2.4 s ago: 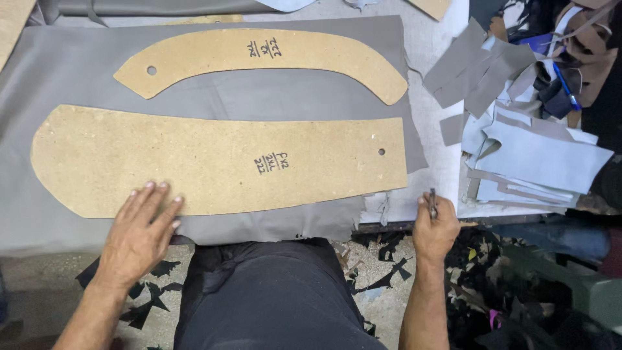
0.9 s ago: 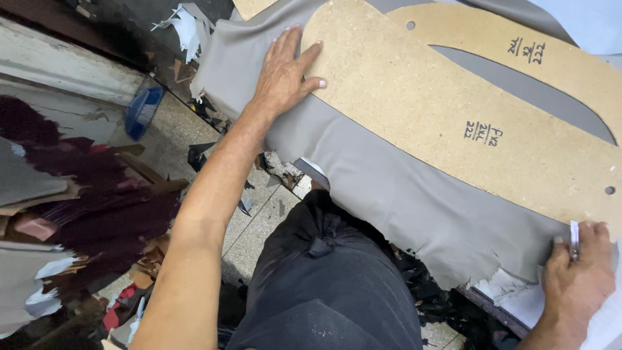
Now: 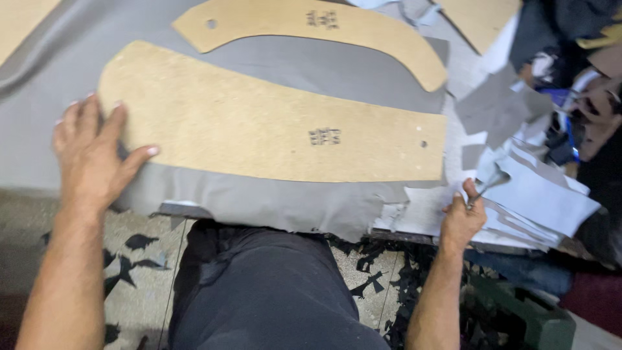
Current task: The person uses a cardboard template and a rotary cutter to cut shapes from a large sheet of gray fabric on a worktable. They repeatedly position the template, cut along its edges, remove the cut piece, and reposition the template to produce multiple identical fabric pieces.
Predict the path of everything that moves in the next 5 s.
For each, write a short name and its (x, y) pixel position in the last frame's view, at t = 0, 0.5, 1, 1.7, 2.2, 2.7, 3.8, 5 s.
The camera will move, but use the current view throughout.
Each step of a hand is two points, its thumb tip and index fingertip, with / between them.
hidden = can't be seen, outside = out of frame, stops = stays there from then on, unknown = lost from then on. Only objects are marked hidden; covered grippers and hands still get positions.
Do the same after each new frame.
large tapered cardboard template: (272, 124) (243, 128) (269, 132) (272, 134) (296, 129) (302, 108) (261, 133) (293, 126)
metal cutting knife: (473, 199) (451, 194) (432, 185) (422, 183) (430, 176) (443, 165) (451, 180) (431, 175)
left hand: (160, 151)/(122, 106) (145, 144)/(95, 103) (152, 149)/(103, 104) (150, 152)/(102, 108) (156, 151)/(119, 108) (163, 122)/(125, 68) (157, 159)/(113, 101) (147, 156)/(108, 103)
right hand: (454, 195)/(463, 181) (439, 190)/(445, 173) (427, 187)/(424, 171) (428, 194)/(423, 171) (425, 179)/(431, 167) (431, 176)/(434, 169) (438, 176)/(440, 163) (420, 171)/(425, 162)

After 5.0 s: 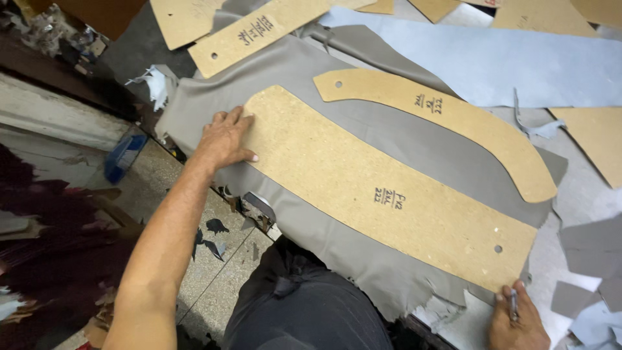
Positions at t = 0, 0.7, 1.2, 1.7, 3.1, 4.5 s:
large tapered cardboard template: (374, 185) (373, 187) (343, 169) (355, 178) (348, 187) (365, 186)
metal cutting knife: (513, 306) (547, 292) (315, 106) (302, 104) (526, 262) (272, 186)
left hand: (256, 161)/(253, 118) (253, 160)/(251, 125) (313, 166)/(296, 112) (316, 173)/(292, 114) (484, 278)/(513, 235) (260, 159)/(295, 124)
right hand: (500, 294)/(511, 287) (528, 287)/(558, 290) (332, 122)/(324, 107) (318, 123)/(309, 104) (521, 275)/(529, 262) (287, 208)/(281, 190)

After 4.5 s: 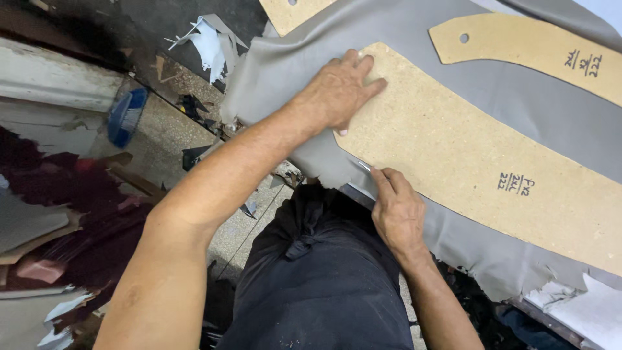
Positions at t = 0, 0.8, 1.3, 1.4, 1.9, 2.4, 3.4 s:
large tapered cardboard template: (486, 163) (476, 166) (440, 155) (442, 154) (449, 157) (485, 164) (470, 159)
metal cutting knife: (363, 165) (462, 226) (474, 231) (476, 232) outside (586, 234) (358, 101)
left hand: (340, 130)/(384, 84) (328, 117)/(389, 102) (466, 207)/(525, 199) (461, 196)/(520, 199) (460, 187)/(513, 197) (454, 165)/(478, 135) (449, 131)/(426, 120)
right hand: (385, 191)/(377, 170) (481, 249)/(466, 222) (482, 254)/(473, 226) (507, 263)/(492, 235) outside (584, 240)/(595, 225) (385, 116)/(351, 125)

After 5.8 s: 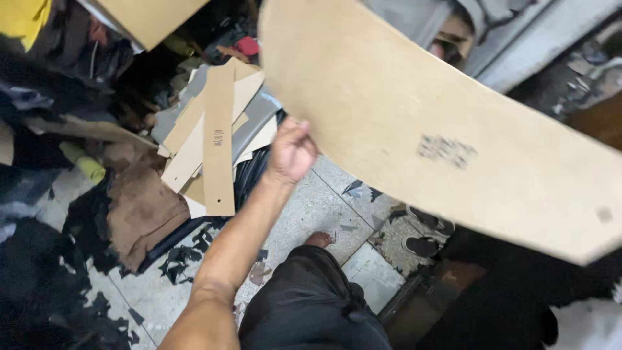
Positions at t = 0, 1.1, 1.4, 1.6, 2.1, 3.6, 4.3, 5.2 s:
left hand: (306, 119)/(316, 101) (464, 247)/(471, 239) outside outside outside outside outside outside
right hand: (437, 336)/(444, 330) outside outside outside outside outside outside outside

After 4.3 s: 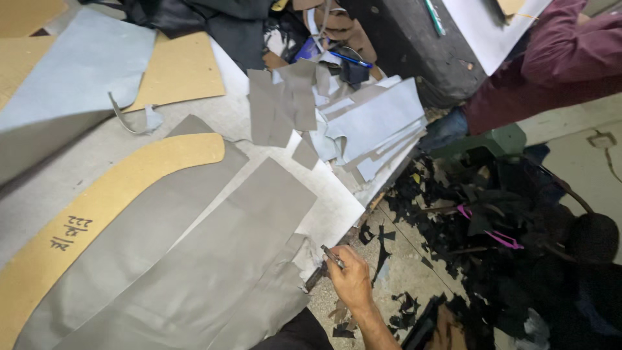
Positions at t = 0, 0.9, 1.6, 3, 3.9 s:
metal cutting knife: (332, 257) (219, 296) (268, 219) (241, 194) (305, 153)
gray tapered fabric panel: (204, 267) (204, 267) (204, 267) (161, 336) (186, 261)
pale blue tapered fabric panel: (73, 83) outside (174, 298) (176, 290) (257, 202)
left hand: (80, 194)/(61, 176) outside outside outside outside
right hand: (328, 257)/(330, 253) (228, 295)/(212, 273) (268, 228)/(267, 204) (258, 210)/(254, 191) (299, 173)/(307, 167)

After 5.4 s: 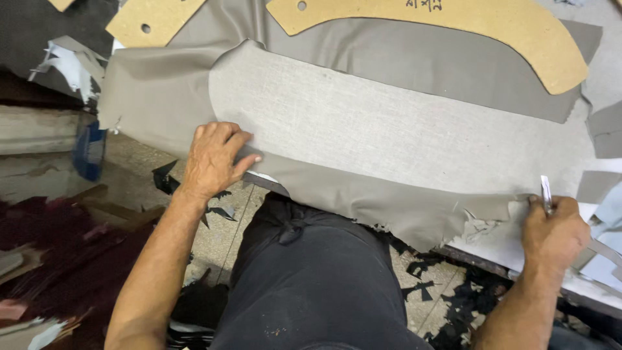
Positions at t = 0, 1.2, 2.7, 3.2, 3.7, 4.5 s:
metal cutting knife: (546, 194) (473, 170) (507, 169) (535, 178) (538, 177) (473, 173)
large gray fabric sheet: (292, 175) (330, 121) (253, 80) stops
rectangular cardboard cuff template: (155, 19) (155, 19) outside (350, 107) (376, 155) (368, 148)
left hand: (253, 155)/(244, 136) (354, 185)/(361, 134) (195, 16)/outside (322, 84)/(313, 78) (357, 193)/(361, 148) (347, 190)/(353, 152)
right hand: (537, 201)/(549, 209) (469, 172)/(472, 176) (502, 162)/(503, 169) (523, 164)/(522, 174) (507, 174)/(510, 177) (470, 177)/(471, 184)

